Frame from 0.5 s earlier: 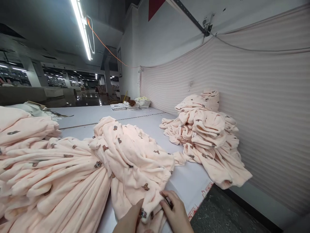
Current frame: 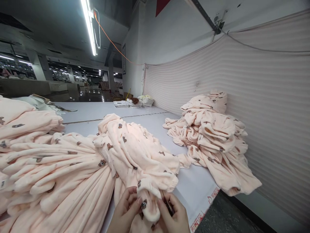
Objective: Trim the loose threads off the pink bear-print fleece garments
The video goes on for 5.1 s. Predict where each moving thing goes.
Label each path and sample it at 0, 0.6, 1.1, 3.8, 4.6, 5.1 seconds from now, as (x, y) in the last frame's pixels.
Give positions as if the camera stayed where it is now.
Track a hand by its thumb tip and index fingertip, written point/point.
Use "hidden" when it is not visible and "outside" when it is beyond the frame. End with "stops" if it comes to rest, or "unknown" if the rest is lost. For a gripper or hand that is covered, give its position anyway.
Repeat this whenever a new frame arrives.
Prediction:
black thread snips: (169, 205) (149, 206) (151, 206) (154, 193) (150, 208) (149, 207)
pink bear-print fleece garment: (131, 175) (126, 175) (124, 175) (118, 179) stops
left hand: (142, 196)/(141, 190) (133, 190)/(137, 186) (134, 190)/(140, 200) (137, 218)/(137, 219) (128, 215)/(127, 206) (124, 205)/(129, 208)
right hand: (158, 199)/(158, 205) (146, 210)/(143, 199) (145, 205)/(142, 201) (146, 189)/(147, 190) (146, 211)/(144, 197) (145, 212)/(140, 199)

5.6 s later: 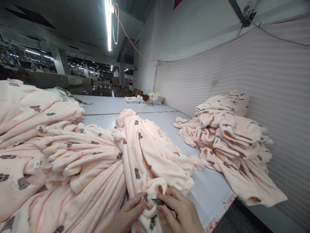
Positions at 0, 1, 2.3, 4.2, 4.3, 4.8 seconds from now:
black thread snips: (164, 205) (165, 206) (168, 200) (195, 188) (194, 190) (195, 198)
pink bear-print fleece garment: (137, 172) (136, 173) (135, 176) (129, 171) stops
left hand: (147, 200)/(153, 196) (147, 214)/(155, 198) (137, 232)/(146, 193) (183, 215)/(174, 193) (184, 211)/(174, 190) (175, 197)/(166, 180)
right hand: (161, 205)/(156, 198) (160, 208)/(155, 197) (161, 197)/(162, 203) (188, 184)/(184, 193) (187, 187)/(183, 191) (188, 190)/(186, 191)

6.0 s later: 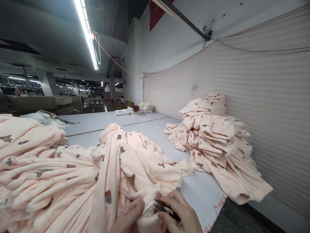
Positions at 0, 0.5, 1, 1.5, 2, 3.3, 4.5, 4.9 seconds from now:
black thread snips: (166, 209) (181, 228) (176, 211) (168, 217) (178, 222) (166, 220) (177, 198) (174, 205)
pink bear-print fleece garment: (137, 183) (124, 174) (136, 195) (131, 190) (131, 189) (129, 193) (119, 190) (119, 190)
pink bear-print fleece garment: hidden hidden hidden hidden hidden (151, 174) (147, 184) (147, 180)
left hand: (146, 201)/(157, 199) (113, 179)/(113, 188) outside (154, 231)/(149, 205) (149, 229)/(152, 224) (146, 215)/(150, 223) unknown
right hand: (162, 213)/(156, 202) (180, 230)/(173, 210) (171, 206)/(170, 213) (159, 212)/(159, 220) (175, 228)/(171, 220) (159, 217)/(161, 217) (169, 196)/(165, 197) (174, 203)/(171, 193)

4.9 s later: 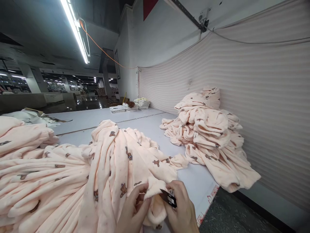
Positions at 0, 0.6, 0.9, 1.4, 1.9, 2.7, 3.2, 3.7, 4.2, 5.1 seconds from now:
black thread snips: (168, 198) (156, 203) (156, 204) (157, 202) (155, 218) (163, 190) (173, 195) (163, 198) (162, 200) (163, 193)
pink bear-print fleece garment: (140, 176) (137, 178) (135, 180) (135, 180) (132, 182) (119, 185) (136, 183) (133, 182) (132, 183) (134, 181)
left hand: (151, 195)/(150, 187) (141, 204)/(145, 201) (140, 205)/(146, 200) (138, 200)/(150, 193) (122, 213)/(129, 212) (112, 206)/(112, 216) (151, 206)/(149, 205) (140, 197)/(139, 185) (148, 209)/(149, 202) (145, 201)/(150, 195)
right hand: (168, 196)/(165, 187) (156, 199)/(155, 200) (153, 206)/(150, 197) (152, 203)/(146, 201) (156, 218)/(150, 213) (162, 192)/(160, 192) (165, 192)/(163, 194) (158, 197)/(156, 196) (155, 198)/(156, 200) (162, 194)/(159, 192)

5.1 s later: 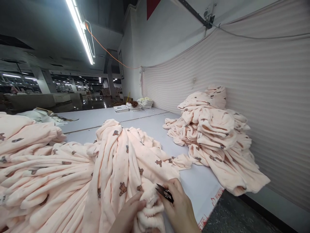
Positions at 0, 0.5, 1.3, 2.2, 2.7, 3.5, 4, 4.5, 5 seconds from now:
black thread snips: (165, 193) (164, 204) (166, 202) (170, 197) (169, 212) (167, 208) (172, 187) (182, 174) (187, 194)
pink bear-print fleece garment: (136, 180) (136, 179) (135, 179) (136, 179) (136, 180) (137, 180) (127, 184) (116, 188) (116, 188)
pink bear-print fleece garment: (157, 162) (157, 162) (157, 162) (157, 162) (157, 162) (157, 162) (154, 168) (154, 178) (154, 175)
left hand: (147, 201)/(152, 195) (142, 201)/(149, 191) (146, 204)/(153, 197) (153, 208)/(155, 206) (141, 209)/(140, 213) (145, 216)/(143, 215) unknown
right hand: (164, 194)/(161, 191) (159, 203)/(153, 195) (160, 201)/(154, 197) (162, 196)/(159, 187) (162, 220)/(159, 205) (163, 209)/(157, 201) (178, 190)/(171, 184) (176, 172)/(171, 178) (184, 195)/(178, 187)

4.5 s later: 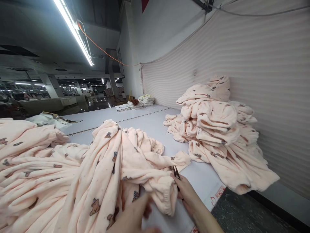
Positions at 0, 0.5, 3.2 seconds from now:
black thread snips: (176, 174) (180, 196) (176, 195)
right hand: (170, 171)/(165, 177) (175, 197)/(171, 188) (167, 187)/(167, 191)

